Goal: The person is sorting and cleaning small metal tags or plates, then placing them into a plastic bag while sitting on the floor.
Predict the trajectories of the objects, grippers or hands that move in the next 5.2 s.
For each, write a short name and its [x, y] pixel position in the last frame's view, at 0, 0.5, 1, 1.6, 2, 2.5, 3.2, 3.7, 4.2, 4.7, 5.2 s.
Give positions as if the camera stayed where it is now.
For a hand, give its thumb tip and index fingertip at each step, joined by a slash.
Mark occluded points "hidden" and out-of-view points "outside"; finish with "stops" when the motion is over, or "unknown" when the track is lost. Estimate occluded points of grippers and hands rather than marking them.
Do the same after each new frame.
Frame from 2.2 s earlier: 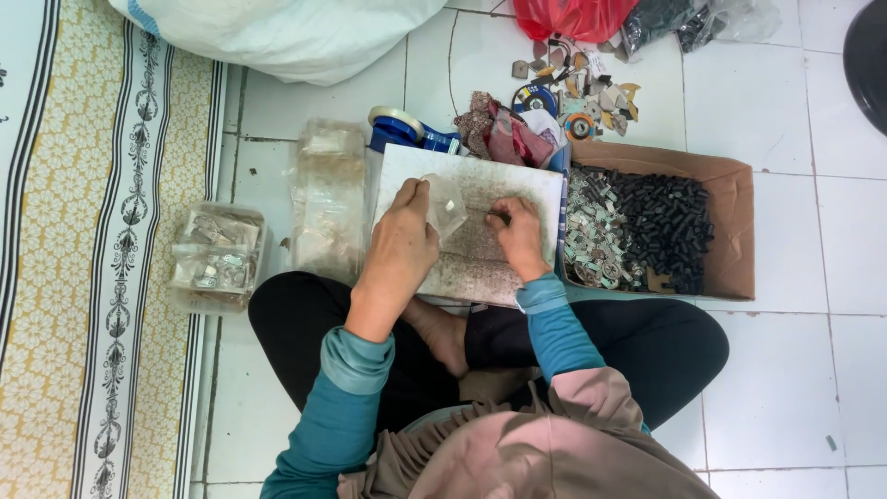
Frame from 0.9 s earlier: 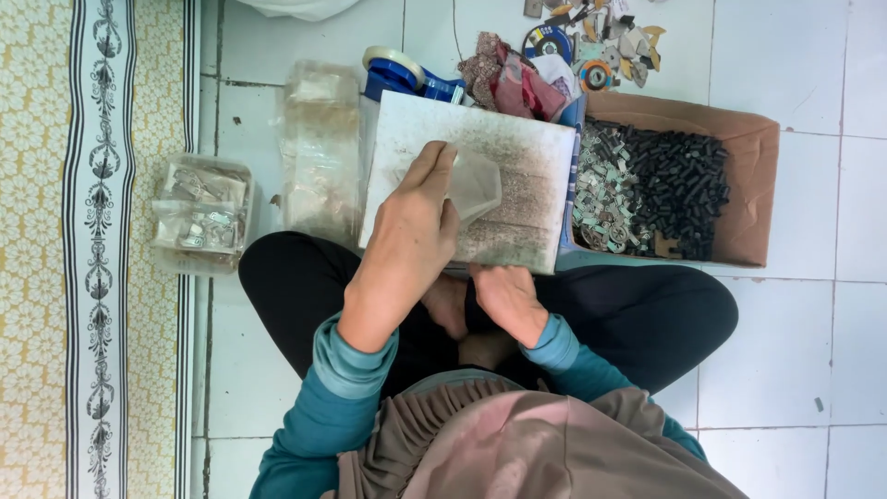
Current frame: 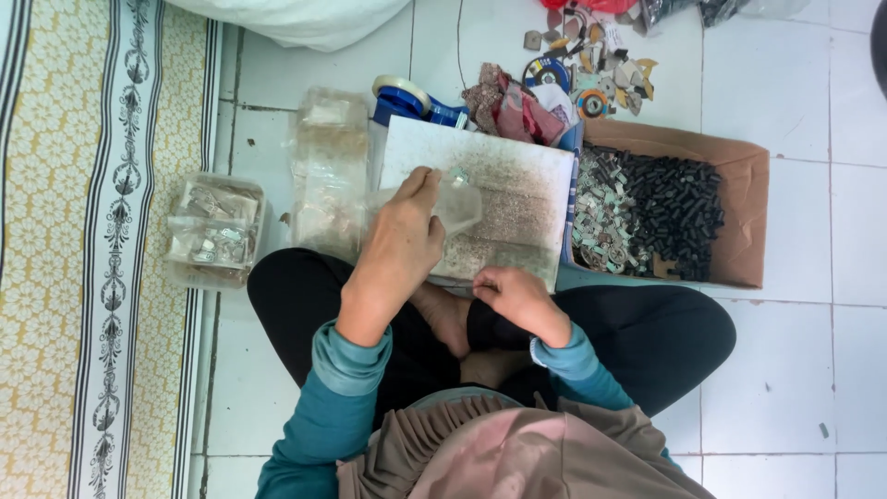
small clear plastic bag of metal tags: [457, 202] [457, 197] [446, 189] [456, 182] [456, 176] [461, 193] [476, 185] [455, 175] [451, 179] [462, 170] [450, 166]
left hand: [433, 219]/[439, 170] [426, 216]/[429, 158] [427, 209]/[428, 154] [429, 200]/[427, 148] [426, 206]/[430, 139] [437, 212]/[436, 161] [450, 208]/[454, 158] [426, 195]/[428, 134] [413, 203]/[419, 133] [429, 195]/[436, 127] [423, 183]/[425, 128]
right hand: [477, 293]/[476, 287] [503, 167]/[505, 157] [460, 181]/[463, 171] [492, 160]/[493, 153] [486, 159]/[480, 144] [466, 194]/[471, 181] [498, 177]/[493, 154] [516, 177]/[510, 164] [488, 189]/[489, 177] [479, 185]/[484, 181] [474, 160]/[474, 136]

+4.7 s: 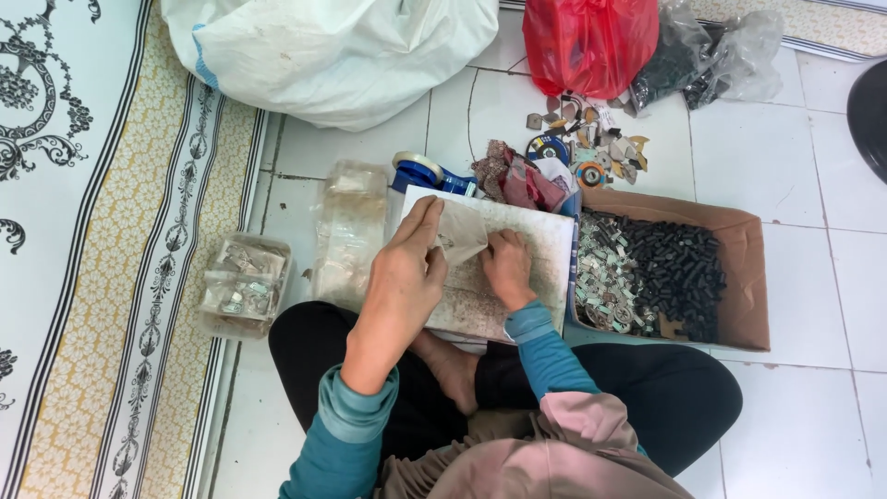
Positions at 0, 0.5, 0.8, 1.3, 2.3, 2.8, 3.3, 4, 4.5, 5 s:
small clear plastic bag of metal tags: [462, 233] [452, 230] [445, 233] [454, 236] [451, 187] [474, 268] [480, 299] [475, 305] stops
left hand: [434, 254]/[439, 199] [429, 244]/[431, 200] [422, 246]/[427, 197] [428, 253]/[434, 208] [424, 180]/[440, 169] [444, 327]/[456, 307] [484, 291]/[481, 257] [477, 289]/[476, 266] [478, 290]/[472, 265] [472, 288]/[467, 256]
right hand: [481, 247]/[486, 243] [472, 225]/[471, 206] [490, 251]/[499, 237] [494, 252]/[500, 248] [475, 197]/[467, 191] [502, 320]/[497, 314] [494, 350]/[489, 344] [478, 278]/[479, 248] [474, 284]/[476, 265] [474, 278]/[479, 255]

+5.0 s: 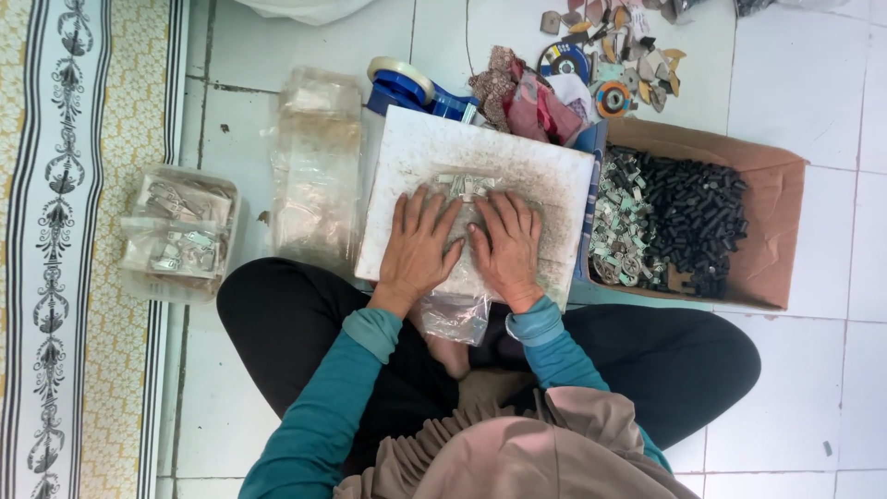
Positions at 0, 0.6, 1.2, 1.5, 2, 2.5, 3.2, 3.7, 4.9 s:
small clear plastic bag of metal tags: [463, 259] [459, 254] [461, 248] [460, 248] [471, 246] [475, 248] [468, 239] [468, 230] [470, 224]
left hand: [464, 237]/[460, 197] [462, 232]/[446, 187] [433, 267]/[444, 230] [411, 292]/[451, 259] [451, 303]/[461, 270] [443, 273]/[441, 238] [489, 300]/[475, 242] [469, 297]/[475, 254] [444, 255]/[447, 239]
right hand: [467, 225]/[475, 197] [456, 222]/[465, 184] [490, 269]/[484, 237] [494, 309]/[474, 265] [495, 283]/[490, 271] [500, 266]/[533, 225] [491, 266]/[490, 238] [495, 265]/[489, 241] [489, 255]/[498, 264]

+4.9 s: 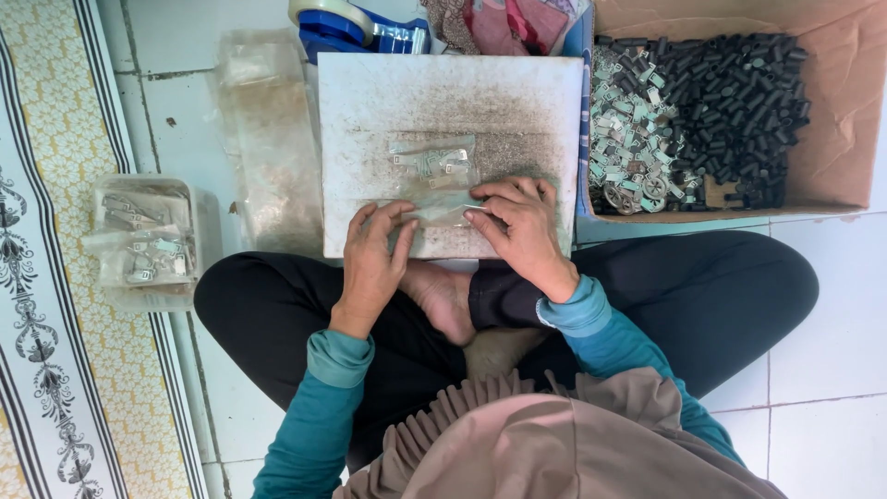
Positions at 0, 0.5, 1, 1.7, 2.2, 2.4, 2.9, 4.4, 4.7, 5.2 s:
left hand: [413, 221]/[412, 202] [413, 213]/[423, 198] [427, 227]/[420, 198] [422, 210]/[430, 199] [416, 184]/[414, 179] [413, 182]/[410, 175] [442, 202]/[438, 166] [448, 205]/[435, 155] [452, 211]/[433, 158] [444, 205]/[432, 155]
right hand: [462, 211]/[478, 218] [466, 199]/[464, 194] [460, 221]/[462, 192] [466, 207]/[466, 195] [466, 172]/[472, 171] [459, 167]/[464, 161] [446, 167]/[449, 159] [414, 44]/[414, 34] [418, 42]/[420, 37] [442, 39]/[447, 38]

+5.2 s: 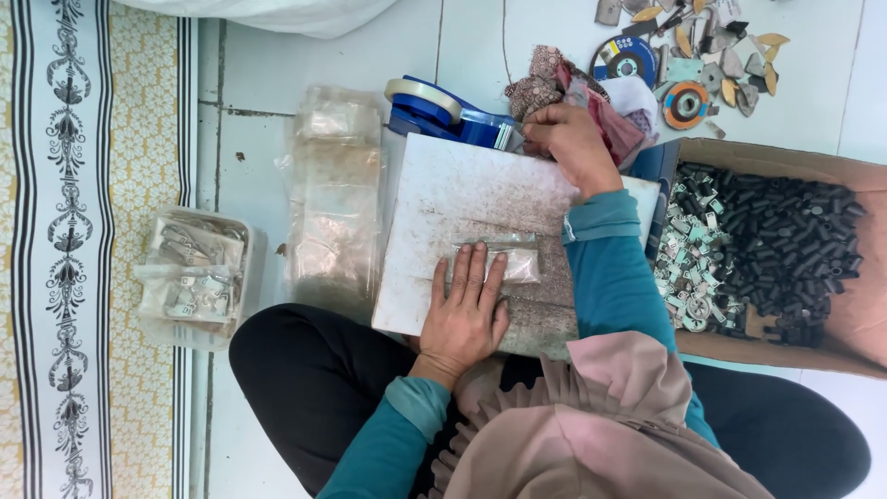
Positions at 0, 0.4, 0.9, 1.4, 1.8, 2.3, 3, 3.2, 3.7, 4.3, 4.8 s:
strip of clear tape: [521, 130] [517, 133] [525, 122] [553, 145] [509, 254] [518, 252] [506, 249] [506, 250] [511, 245] hidden hidden
left hand: [503, 296]/[505, 251] [504, 295]/[508, 250] [508, 301]/[504, 250] [506, 297]/[509, 252] [510, 296]/[500, 252] [512, 296]/[499, 253] [512, 293]/[502, 252] [510, 293]/[499, 251] [512, 291]/[505, 252] [513, 283]/[509, 248] [517, 271]/[509, 242]
right hand: [525, 130]/[527, 128] [520, 137]/[521, 139] [531, 115]/[533, 114] [557, 151]/[558, 141] [513, 258]/[514, 248] [516, 260]/[523, 240] [518, 243]/[515, 240] [516, 246]/[517, 246] [518, 244]/[530, 229] [542, 267]/[542, 253] [531, 263]/[528, 260]

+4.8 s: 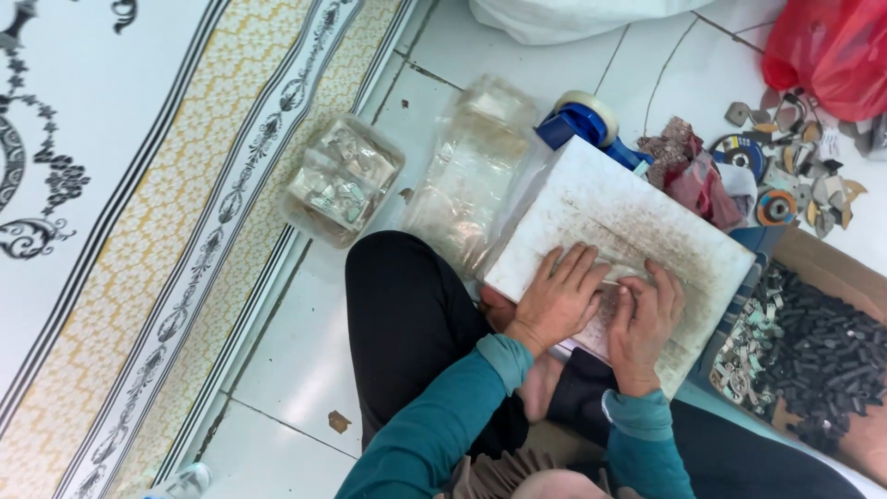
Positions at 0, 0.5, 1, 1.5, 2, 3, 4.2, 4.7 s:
small clear plastic bag of metal tags: [610, 273] [531, 253] [328, 157] [314, 150] [349, 160] stops
left hand: [600, 289]/[607, 261] [516, 237]/[509, 241] [297, 149]/[298, 129] [331, 175]/[297, 144] [397, 249]/[395, 228] [675, 421]/[679, 406] [705, 301]/[690, 306] [674, 193]/[659, 196]
right hand: [622, 283]/[619, 280] [561, 255]/[569, 235] [374, 182]/[376, 160] [342, 206]/[350, 180] [402, 284]/[399, 253] [570, 396]/[565, 380] [732, 313]/[733, 299] [646, 211]/[638, 217]

